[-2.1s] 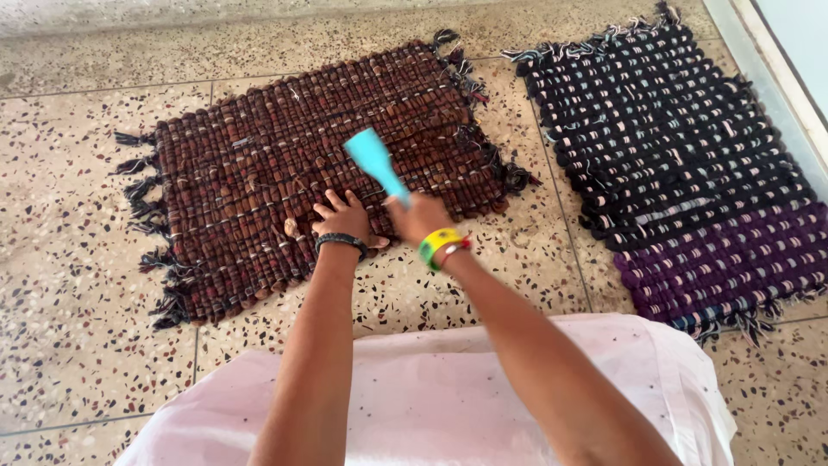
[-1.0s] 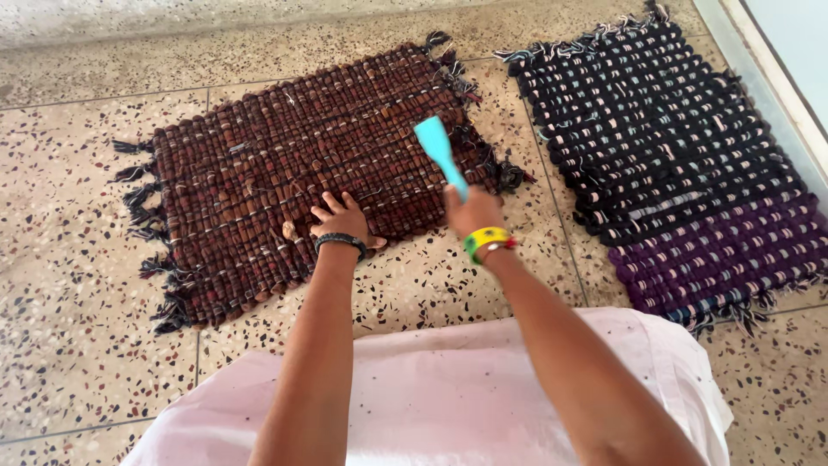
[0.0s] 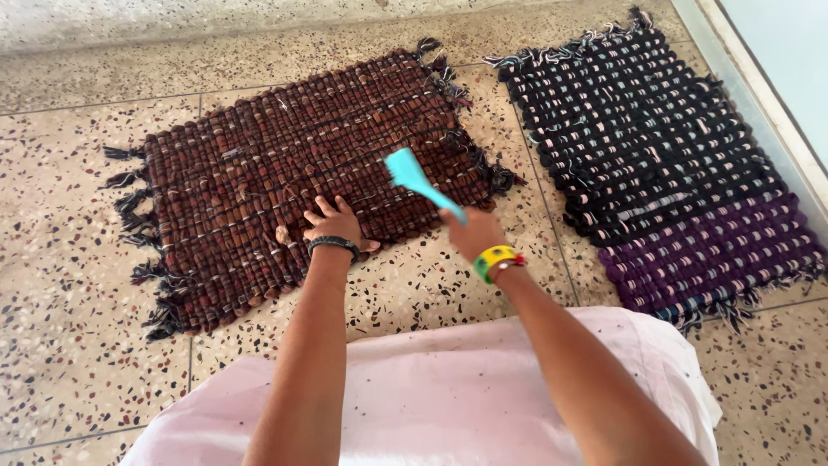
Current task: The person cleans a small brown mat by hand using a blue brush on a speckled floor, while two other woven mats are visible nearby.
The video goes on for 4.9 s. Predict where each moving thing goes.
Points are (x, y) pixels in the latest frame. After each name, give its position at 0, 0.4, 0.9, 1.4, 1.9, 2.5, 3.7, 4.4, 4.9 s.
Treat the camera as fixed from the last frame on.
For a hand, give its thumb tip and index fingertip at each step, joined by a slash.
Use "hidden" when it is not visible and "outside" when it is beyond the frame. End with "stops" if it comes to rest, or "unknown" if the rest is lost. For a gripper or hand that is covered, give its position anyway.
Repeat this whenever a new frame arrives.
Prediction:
blue cleaning brush: (422, 184) (382, 202) (451, 170) (400, 188) (458, 172) (469, 177) (482, 153) (462, 130) (432, 194)
brown woven mat: (310, 184) (310, 184) (310, 184) (304, 177) (295, 175) (294, 175) (315, 187) (298, 195) (276, 158)
left hand: (380, 246)/(338, 196) (381, 246)/(337, 196) (378, 238)/(334, 189) (375, 233)/(331, 186) (374, 227)/(345, 180) (374, 229)/(346, 180) (375, 261)/(356, 205) (438, 164)/(428, 167) unknown
right hand: (446, 213)/(451, 235) (401, 232)/(418, 251) (464, 201)/(480, 222) (420, 220)/(430, 240) (471, 208)/(477, 223) (482, 206)/(494, 227) (470, 201)/(499, 198) (471, 176)/(463, 180) (425, 192)/(424, 191)

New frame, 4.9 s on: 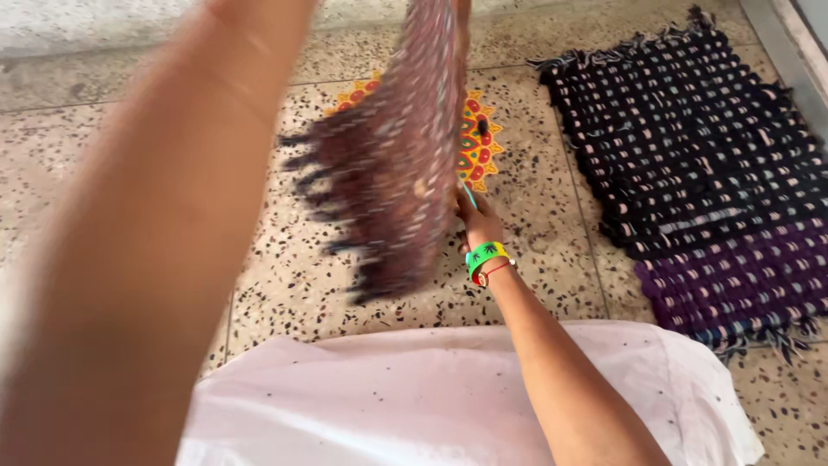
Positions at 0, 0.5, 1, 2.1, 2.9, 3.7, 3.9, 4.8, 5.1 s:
blue cleaning brush: (470, 197) (406, 171) (324, 198) (481, 165) (458, 183) (311, 150) (386, 116) (439, 111) (302, 168)
brown woven mat: (314, 157) (293, 120) (241, 184) (361, 191) (381, 198) (371, 191) stops
right hand: (462, 194)/(462, 192) (401, 197)/(410, 200) (359, 221)/(369, 202) (528, 185)/(531, 176) (512, 199)/(504, 189) (330, 165)/(329, 157) (383, 141)/(388, 137) (431, 140)/(437, 134) (331, 184)/(327, 171)

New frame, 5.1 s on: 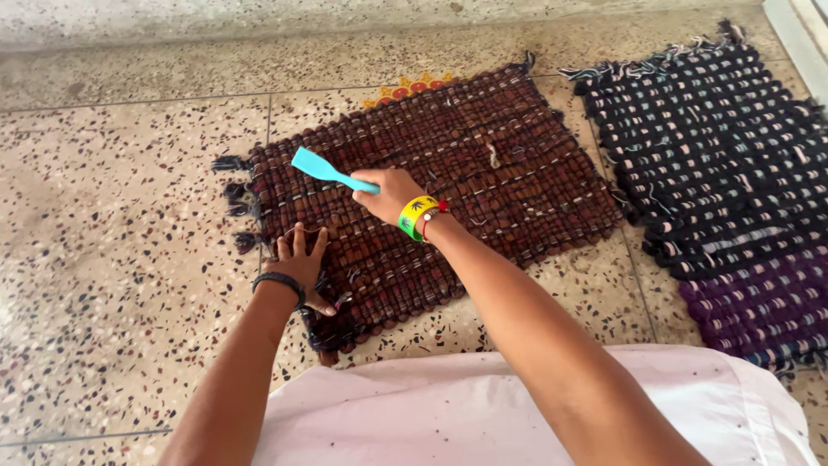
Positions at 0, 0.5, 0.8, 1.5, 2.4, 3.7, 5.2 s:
blue cleaning brush: (333, 173) (473, 114) (312, 190) (427, 134) (457, 137) (541, 132) (372, 176)
right hand: (363, 189)/(357, 176) (471, 144)/(478, 135) (343, 206)/(342, 195) (450, 168)/(459, 159) (457, 171)/(465, 177) (528, 162)/(538, 168) (405, 203)/(409, 207)

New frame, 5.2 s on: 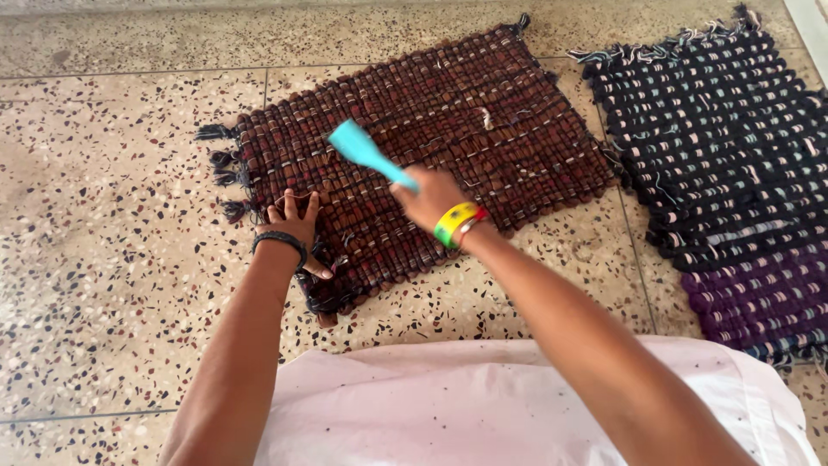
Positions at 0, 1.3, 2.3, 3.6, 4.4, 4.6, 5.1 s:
blue cleaning brush: (371, 157) (458, 147) (353, 218) (373, 242) (421, 210) (485, 182) (440, 193)
brown woven mat: (413, 166) (413, 166) (413, 166) (413, 166) (389, 160) (380, 164) (351, 161)
right hand: (404, 186)/(408, 191) (459, 188)/(465, 193) (378, 259)/(394, 257) (405, 279)/(414, 281) (450, 250)/(458, 251) (498, 220)/(511, 226) (462, 232)/(470, 238)

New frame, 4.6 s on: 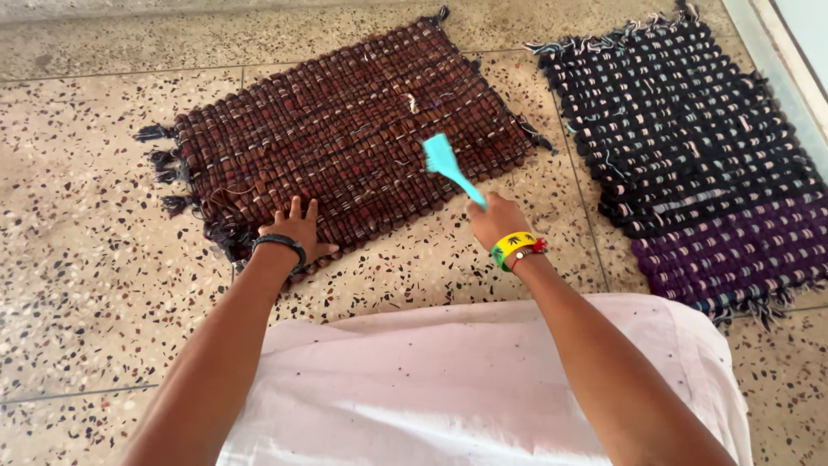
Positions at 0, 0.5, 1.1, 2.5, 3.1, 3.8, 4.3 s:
blue cleaning brush: (453, 170) (411, 181) (399, 185) (454, 141) (443, 121) (355, 120) (259, 159)
brown woven mat: (344, 146) (320, 148) (314, 147) (341, 178) (351, 173) stops
left hand: (336, 248)/(313, 200) (302, 253)/(279, 206) (285, 257)/(268, 207) (371, 265)/(359, 219) (379, 270)/(367, 224) (380, 269)/(368, 220) (375, 258)/(369, 219)
right hand: (467, 204)/(480, 210) (433, 217)/(442, 223) (423, 222)/(430, 227) (457, 172)/(469, 181) (443, 151)/(456, 161) (358, 152)/(371, 160) (286, 184)/(294, 193)

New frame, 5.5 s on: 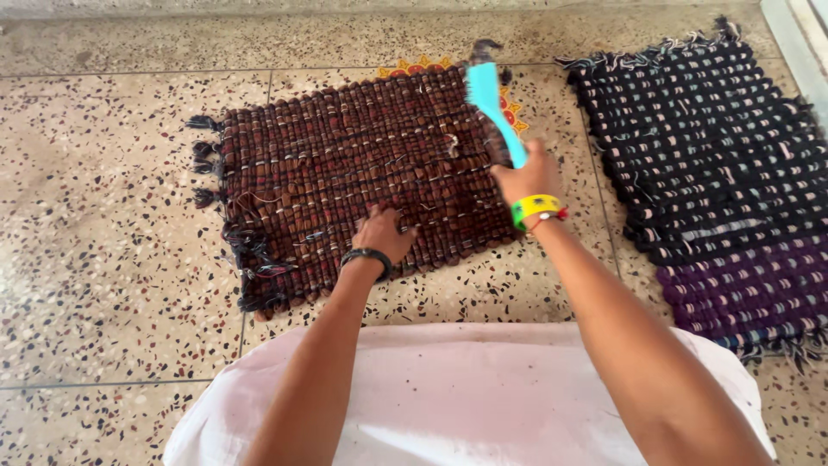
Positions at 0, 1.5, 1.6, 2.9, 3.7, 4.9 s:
blue cleaning brush: (495, 114) (445, 162) (450, 165) (381, 142) (342, 121) (437, 104)
left hand: (413, 234)/(396, 213) (390, 228)/(391, 196) (389, 229)/(385, 199) (408, 279)/(384, 211) (414, 277)/(389, 207) (416, 270)/(387, 202)
right hand: (494, 170)/(518, 154) (461, 206)/(469, 196) (465, 206)/(472, 197) (384, 170)/(395, 174) (360, 153)/(365, 146) (430, 131)/(435, 118)

